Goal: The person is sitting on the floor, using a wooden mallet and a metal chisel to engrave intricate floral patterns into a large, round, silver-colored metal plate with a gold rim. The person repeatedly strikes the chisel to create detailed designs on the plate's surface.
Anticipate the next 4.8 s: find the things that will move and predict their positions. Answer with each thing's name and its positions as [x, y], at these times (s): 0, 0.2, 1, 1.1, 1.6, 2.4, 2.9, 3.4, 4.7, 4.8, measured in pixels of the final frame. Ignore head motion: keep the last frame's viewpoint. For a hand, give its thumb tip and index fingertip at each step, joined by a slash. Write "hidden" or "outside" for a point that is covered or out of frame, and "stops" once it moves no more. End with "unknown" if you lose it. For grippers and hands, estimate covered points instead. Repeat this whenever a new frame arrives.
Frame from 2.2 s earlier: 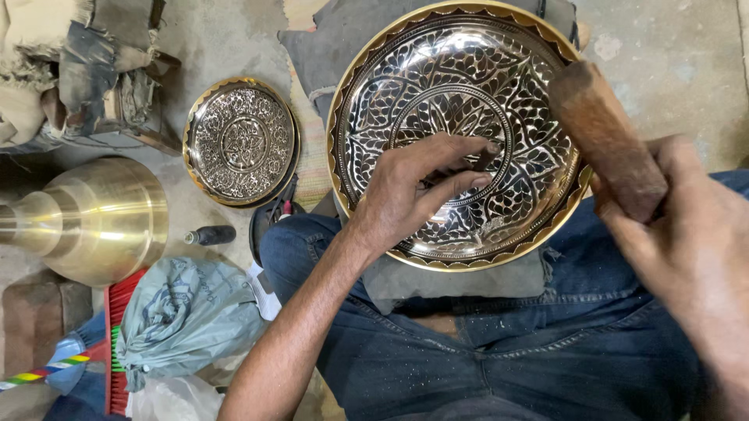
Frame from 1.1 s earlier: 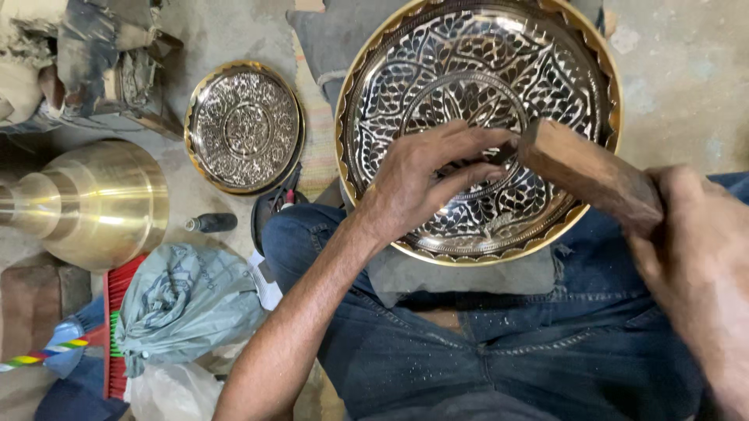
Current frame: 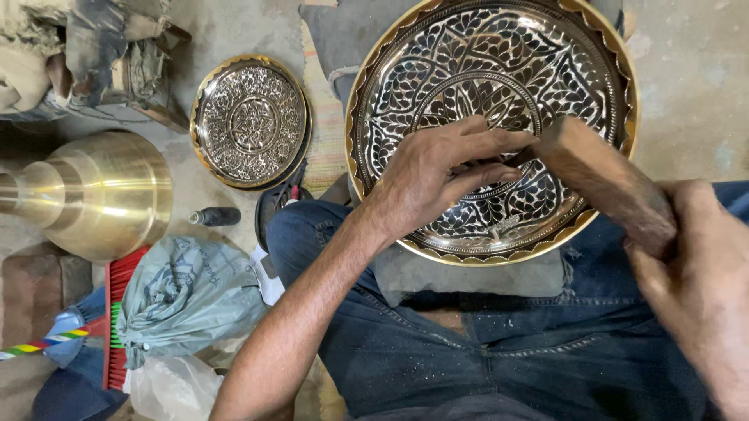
wooden block mallet: [606, 185] [601, 186] [675, 15] outside [635, 89] [624, 116] [646, 109] [688, 83] [626, 130] [689, 101]
small metal chisel: [520, 156] [518, 156] [522, 124] [525, 122] [529, 119] [525, 120] [533, 119] [537, 122] [541, 124] [543, 128]
left hand: [509, 181]/[530, 138] [508, 185]/[528, 137] [531, 152]/[538, 109] [534, 152]/[544, 107] [529, 149]/[535, 106] [536, 145]/[543, 104] [531, 146]/[541, 107] [530, 153]/[542, 112] [538, 151]/[555, 107] [532, 159]/[552, 118]
right hand: [630, 236]/[657, 201] [628, 242]/[649, 206] [659, 93]/[703, 59] [686, 72]/outside [671, 126]/[698, 64] [668, 140]/[685, 105] [682, 146]/[703, 112] [662, 138]/[711, 122] [657, 147]/[698, 122] [647, 154]/[693, 136]

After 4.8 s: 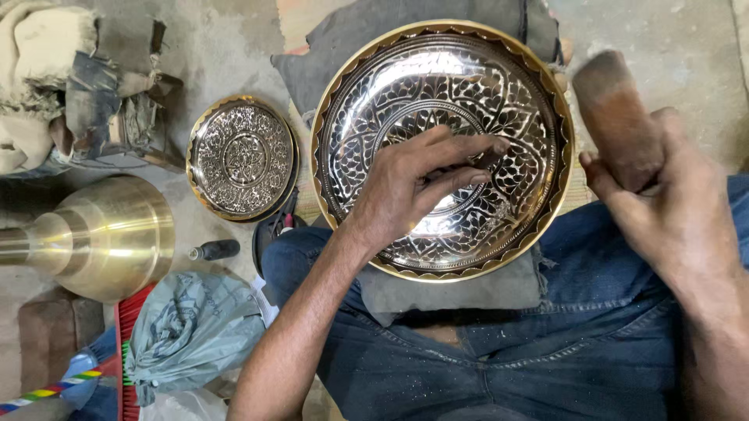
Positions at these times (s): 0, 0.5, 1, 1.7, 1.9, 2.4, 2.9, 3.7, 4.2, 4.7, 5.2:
wooden block mallet: [618, 120] [557, 156] [588, 155] [556, 129] [535, 141] [576, 113] [556, 132] [590, 129] [549, 164] [575, 162] [586, 155]
small metal chisel: [487, 157] [478, 162] [488, 159] [444, 137] [447, 145] [449, 141] [452, 140] [456, 143] [455, 146] [462, 145] [462, 147]
left hand: [480, 186]/[493, 147] [481, 180]/[494, 146] [476, 182]/[492, 149] [449, 160]/[455, 123] [449, 168]/[453, 129] [451, 166]/[457, 127] [450, 165]/[456, 126] [455, 170]/[466, 136] [454, 171]/[463, 130] stops
right hand: [589, 171]/[627, 152] [603, 170]/[623, 158] [600, 164]/[627, 155] [581, 165]/[601, 114] [577, 187]/[572, 111] [599, 172]/[608, 122] [596, 181]/[609, 134] [586, 184]/[612, 142] [604, 210]/[604, 161] [598, 202]/[615, 164] [587, 223]/[613, 173]

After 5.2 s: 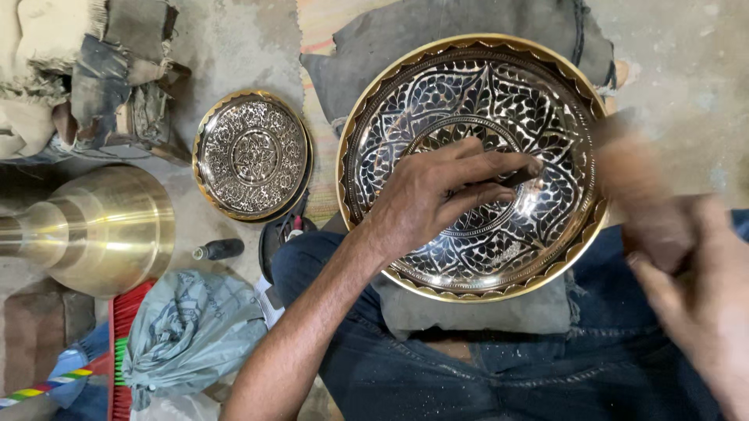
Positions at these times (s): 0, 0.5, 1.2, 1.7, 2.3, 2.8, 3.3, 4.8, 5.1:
wooden block mallet: [641, 189] [611, 209] [599, 212] [637, 210] [603, 211] [577, 173] [576, 165] [630, 150] [586, 179]
small metal chisel: [518, 175] [518, 178] [515, 181] [520, 182] [480, 159] [479, 166] [480, 165] [488, 160] [490, 160]
left hand: [503, 203]/[526, 162] [501, 201]/[526, 165] [500, 204]/[528, 166] [498, 206]/[527, 172] [481, 186]/[485, 144] [479, 186]/[480, 143] [480, 188]/[480, 143] [484, 185]/[491, 143] [483, 187]/[491, 148]
right hand: [637, 259]/[672, 211] [644, 263]/[660, 222] [635, 262]/[661, 223] [612, 259]/[663, 237] [621, 253]/[644, 209] [633, 215]/[638, 166] [639, 206]/[649, 174] [632, 214]/[658, 170] [642, 230]/[650, 190]

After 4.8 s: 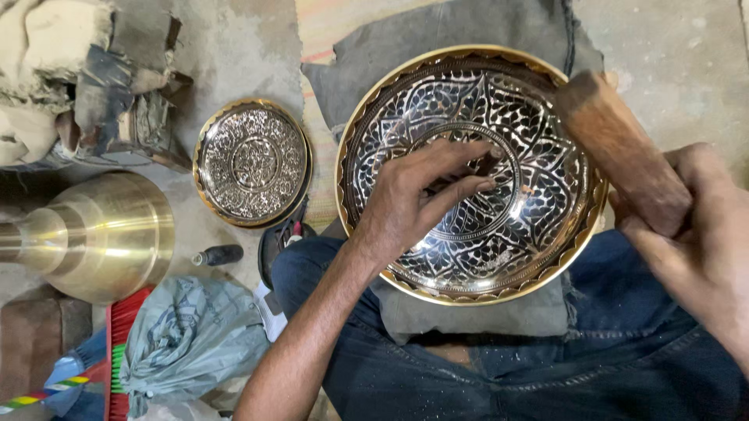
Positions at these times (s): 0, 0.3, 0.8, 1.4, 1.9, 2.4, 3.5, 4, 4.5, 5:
wooden block mallet: [623, 152] [581, 181] [592, 193] [618, 184] [599, 178] [578, 180] [607, 164] [677, 135] [601, 178] [627, 153]
right hand: [626, 215]/[651, 172] [636, 231]/[643, 191] [634, 234]/[641, 195] [633, 236]/[656, 196] [641, 230]/[647, 174] [628, 248]/[628, 189] [630, 224]/[655, 163] [640, 211]/[643, 199] [630, 230]/[645, 174] [621, 218]/[657, 178]

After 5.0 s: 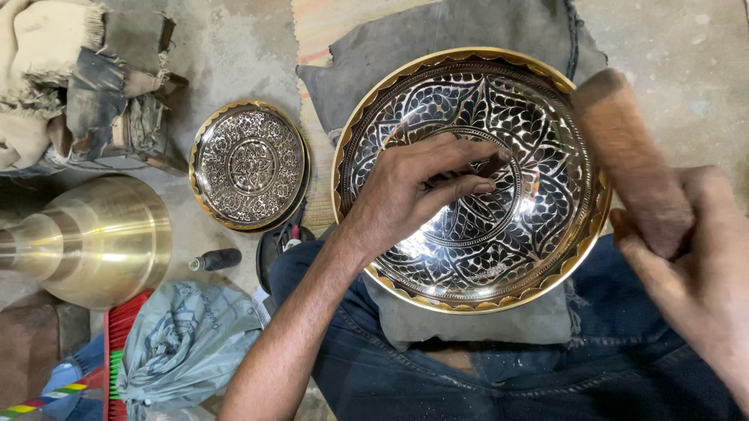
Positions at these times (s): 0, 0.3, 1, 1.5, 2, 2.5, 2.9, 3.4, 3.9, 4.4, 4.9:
wooden block mallet: [633, 161] [587, 191] [588, 198] [632, 183] [671, 181] [733, 150] [544, 140] [562, 123] [568, 147] [562, 148] [576, 131]
small metal chisel: [491, 165] [490, 167] [492, 169] [464, 152] [346, 143] [461, 179] [470, 184] [473, 175] [476, 183] [476, 185] [479, 177]
large engraved plate with gold rim: [472, 180] [472, 180] [472, 180] [473, 186] [495, 186] [497, 199] stops
left hand: [482, 191]/[496, 156] [483, 194]/[496, 155] [480, 191]/[499, 150] [450, 175]/[453, 138] [373, 140]/[356, 107] [476, 197]/[463, 164] [480, 205]/[466, 169] [482, 200]/[468, 162] [482, 199]/[470, 157] [487, 200]/[475, 162] [486, 202]/[478, 165]
right hand: [627, 228]/[664, 187] [635, 251]/[643, 196] [639, 257]/[647, 200] [628, 209]/[643, 181] [619, 215]/[639, 208] [663, 215]/[735, 182] [623, 162]/[620, 98] [633, 158]/[644, 113] [633, 182]/[653, 128] [634, 171]/[654, 131] [630, 187]/[639, 136]

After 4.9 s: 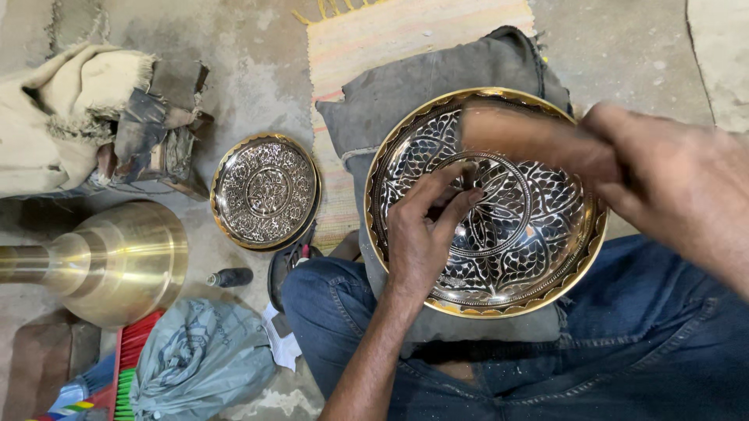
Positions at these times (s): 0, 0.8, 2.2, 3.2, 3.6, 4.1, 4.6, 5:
wooden block mallet: [541, 141] [531, 172] [550, 170] [545, 193] [542, 195] [544, 191] [535, 198] [532, 202]
small metal chisel: [467, 179] [469, 186] [474, 187] [470, 193] [466, 196] [464, 196] [455, 200] [457, 201]
left hand: [474, 198]/[466, 170] [473, 199]/[469, 170] [480, 206]/[477, 175] [474, 208]/[471, 176] [468, 213]/[462, 180] stops
right hand: [585, 183]/[588, 144] [589, 198]/[600, 165] [587, 218]/[598, 176] [594, 232]/[602, 193] [599, 247]/[591, 185] [601, 226]/[590, 186] [584, 232]/[580, 192] [579, 228]/[581, 189]

